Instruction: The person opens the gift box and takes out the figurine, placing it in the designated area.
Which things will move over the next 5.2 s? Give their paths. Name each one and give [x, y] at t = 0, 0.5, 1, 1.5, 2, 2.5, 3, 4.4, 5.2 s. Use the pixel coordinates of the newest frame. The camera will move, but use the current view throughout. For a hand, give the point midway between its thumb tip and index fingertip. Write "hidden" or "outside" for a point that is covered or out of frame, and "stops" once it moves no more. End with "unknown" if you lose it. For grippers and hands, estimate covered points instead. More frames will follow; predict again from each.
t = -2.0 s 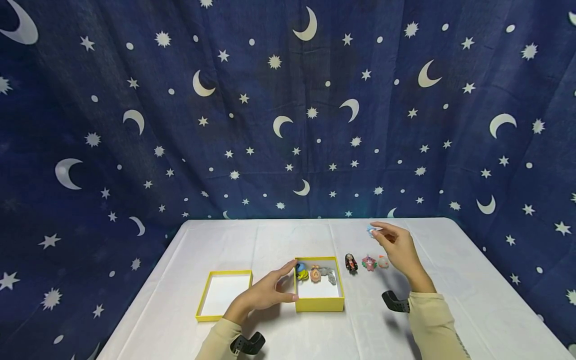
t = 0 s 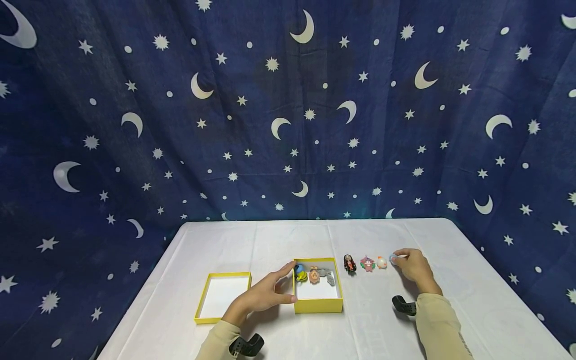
right hand: [398, 258] [399, 260] [402, 257] [400, 246] [389, 241] [378, 242] [369, 242] [323, 261] [307, 268]

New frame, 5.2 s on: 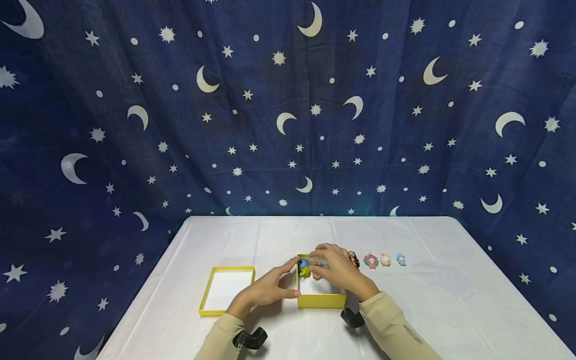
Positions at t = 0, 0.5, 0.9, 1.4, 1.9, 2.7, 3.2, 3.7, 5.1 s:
yellow and blue minion figurine: [304, 268] [304, 268] [305, 270] [305, 271] [305, 271] [311, 263] [318, 257] [323, 254] [340, 241]
right hand: [311, 264] [305, 268] [305, 271] [305, 271] [303, 272] [311, 264] [319, 256] [326, 254] [344, 245]

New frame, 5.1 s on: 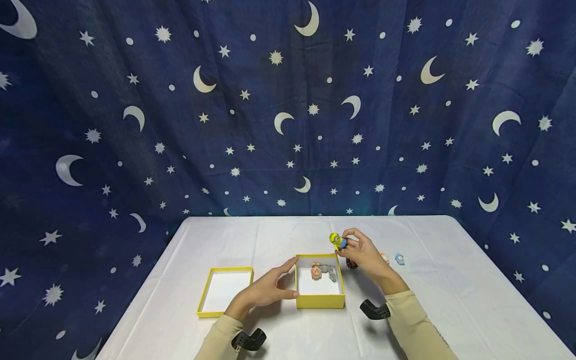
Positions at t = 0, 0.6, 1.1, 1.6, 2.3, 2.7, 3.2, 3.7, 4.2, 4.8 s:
yellow and blue minion figurine: [338, 241] [348, 233] [353, 232] [362, 239] [360, 248] [361, 255] [357, 264] [356, 272] [354, 277] [356, 280]
right hand: [342, 245] [351, 229] [356, 227] [363, 238] [362, 249] [363, 255] [359, 264] [357, 273] [356, 279] [357, 282]

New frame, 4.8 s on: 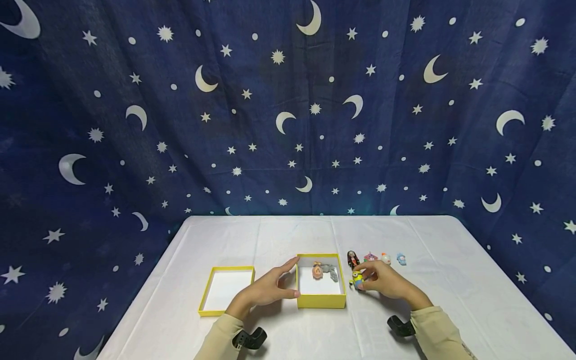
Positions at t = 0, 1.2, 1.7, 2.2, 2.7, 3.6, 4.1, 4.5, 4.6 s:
right hand: [358, 282] [359, 282] [363, 272] [355, 262] [342, 261] [321, 266] [318, 273] stops

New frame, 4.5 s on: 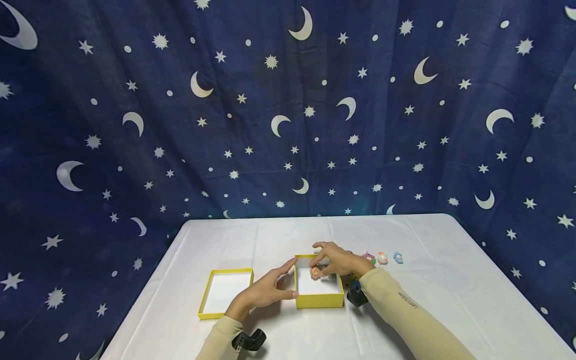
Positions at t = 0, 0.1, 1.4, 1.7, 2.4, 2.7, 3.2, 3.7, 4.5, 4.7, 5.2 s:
peach doll figurine: [315, 272] [315, 272] [316, 271] [315, 267] [322, 258] [330, 253] [346, 249] [362, 253] [374, 268] [377, 271] [377, 275]
right hand: [315, 274] [315, 275] [316, 275] [315, 271] [322, 259] [328, 255] [346, 252] [363, 255] [377, 272] stops

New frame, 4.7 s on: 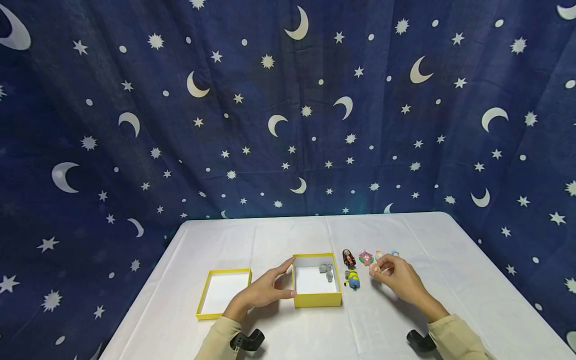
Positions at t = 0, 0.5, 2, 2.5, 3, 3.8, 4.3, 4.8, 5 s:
right hand: [376, 273] [376, 273] [376, 278] [374, 278] [374, 279] [373, 280] [377, 272] [372, 259] [365, 258]

